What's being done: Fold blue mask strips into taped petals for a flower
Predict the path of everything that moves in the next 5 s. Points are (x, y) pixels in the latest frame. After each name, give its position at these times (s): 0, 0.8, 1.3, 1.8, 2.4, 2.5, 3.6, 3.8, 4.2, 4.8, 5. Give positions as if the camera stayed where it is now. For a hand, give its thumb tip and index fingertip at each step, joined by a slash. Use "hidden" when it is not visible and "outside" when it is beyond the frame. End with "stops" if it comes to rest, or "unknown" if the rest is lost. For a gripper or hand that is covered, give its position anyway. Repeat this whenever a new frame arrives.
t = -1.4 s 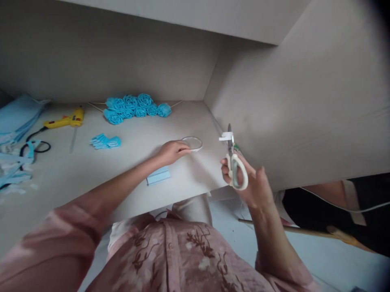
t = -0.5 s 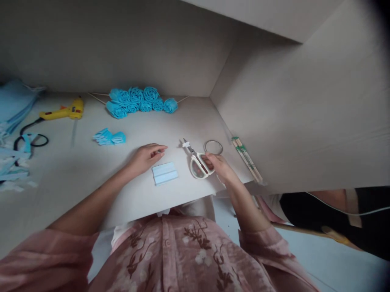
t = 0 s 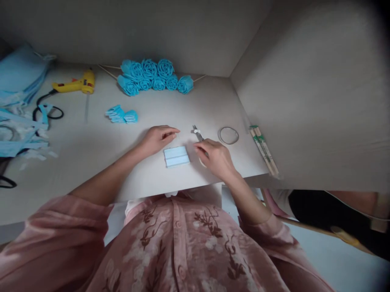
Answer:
blue and white mask piece: (176, 156) (175, 144) (172, 132) (169, 124) (172, 127) (173, 126) (174, 119) (172, 123) (175, 124) (172, 122) (172, 121)
left hand: (176, 135)/(179, 133) (173, 131)/(178, 130) (177, 132)/(175, 135) (173, 125)/(172, 130) (173, 125)/(172, 138) (174, 127)/(173, 138) (173, 125)/(171, 133) (173, 125)/(171, 132) (173, 128)/(172, 133) (174, 127)/(172, 114) (174, 127)/(171, 114)
right hand: (198, 148)/(194, 146) (180, 138)/(181, 141) (186, 122)/(180, 119) (179, 132)/(176, 131) (181, 129)/(181, 126) (182, 130)/(181, 125) (187, 124)/(191, 101) (186, 130)/(182, 108) (178, 135)/(175, 138) (178, 129)/(177, 130) (180, 127)/(179, 129)

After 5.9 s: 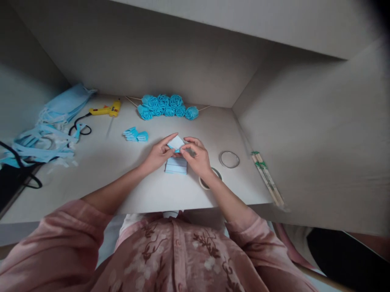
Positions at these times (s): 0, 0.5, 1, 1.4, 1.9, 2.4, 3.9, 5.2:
blue and white mask piece: (176, 144) (179, 144) (180, 145) (180, 145) (181, 146) (182, 147) (178, 153) (181, 151)
left hand: (177, 150)/(176, 134) (179, 148)/(174, 132) (177, 148)/(175, 151) (176, 147)/(176, 153) (177, 148)/(175, 155) (178, 149)/(175, 155) (178, 148)/(176, 151) (180, 150)/(176, 152)
right hand: (182, 150)/(181, 151) (183, 148)/(183, 138) (180, 150)/(179, 145) (179, 151)/(180, 149) (179, 151)/(179, 144) (179, 151)/(179, 146) (184, 147)/(180, 147) (181, 151)/(184, 155)

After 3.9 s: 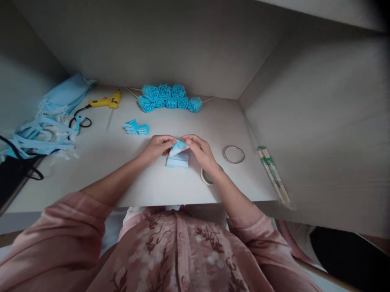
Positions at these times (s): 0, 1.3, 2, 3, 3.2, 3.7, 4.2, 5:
blue and white mask piece: (179, 147) (183, 145) (181, 143) (182, 143) (183, 143) (183, 142) (179, 138) (179, 137)
right hand: (185, 141)/(181, 141) (183, 145)/(186, 149) (185, 140)/(185, 145) (182, 144)/(185, 149) (182, 145)/(188, 150) (182, 145)/(186, 149) (179, 148)/(179, 137) (182, 146)/(178, 147)

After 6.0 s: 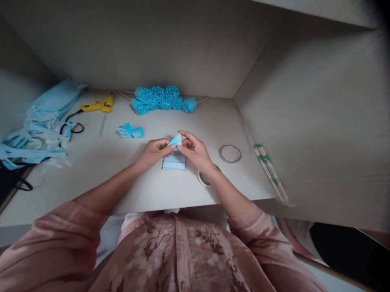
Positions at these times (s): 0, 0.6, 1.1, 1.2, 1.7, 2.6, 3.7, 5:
right hand: (177, 147)/(177, 133) (177, 146)/(177, 146) (180, 147)/(172, 148) (180, 147)/(172, 148) (184, 140)/(177, 133) (178, 147)/(175, 139) (205, 128)/(202, 122) (206, 145)/(204, 145)

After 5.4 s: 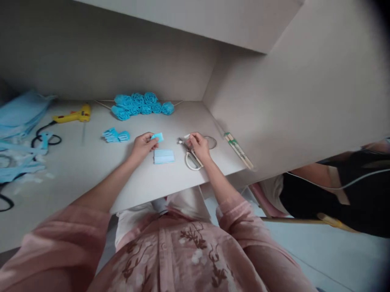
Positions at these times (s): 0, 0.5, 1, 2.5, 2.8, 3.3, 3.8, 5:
blue and white mask piece: (157, 138) (161, 139) (165, 143) (164, 143) (164, 142) (164, 142) (162, 141) (166, 140)
small white tape piece: (187, 136) (191, 133) (180, 141) (166, 138) (165, 138) (165, 138) (163, 137) hidden
left hand: (160, 139)/(157, 140) (164, 141)/(160, 143) (168, 144)/(163, 147) (167, 143)/(164, 147) (167, 143)/(164, 146) (167, 141)/(165, 145) (165, 141)/(163, 145) (168, 143)/(162, 147)
right hand: (191, 135)/(189, 137) (193, 133)/(191, 136) (185, 140)/(180, 140) (171, 140)/(168, 141) (171, 141)/(168, 142) (170, 142)/(167, 144) (169, 145)/(165, 142) (169, 138)/(164, 129)

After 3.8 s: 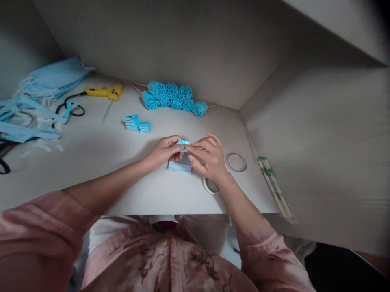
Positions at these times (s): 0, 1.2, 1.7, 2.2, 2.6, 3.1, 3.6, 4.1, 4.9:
blue and white mask piece: (183, 146) (189, 146) (192, 150) (191, 150) (186, 143) (187, 143) (189, 146) (192, 150) (197, 161)
left hand: (187, 147)/(183, 151) (190, 151)/(181, 153) (187, 153)/(183, 154) (188, 155)/(181, 156) (185, 147)/(178, 151) (185, 147)/(179, 151) (187, 150)/(180, 154) (190, 154)/(183, 158) (195, 163)/(189, 167)
right hand: (191, 154)/(186, 149) (193, 146)/(190, 132) (188, 149)/(187, 131) (211, 134)/(209, 122) (218, 152)/(215, 148) (209, 155)/(207, 156) (213, 153)/(211, 152) (217, 153)/(214, 151) (205, 156)/(202, 156)

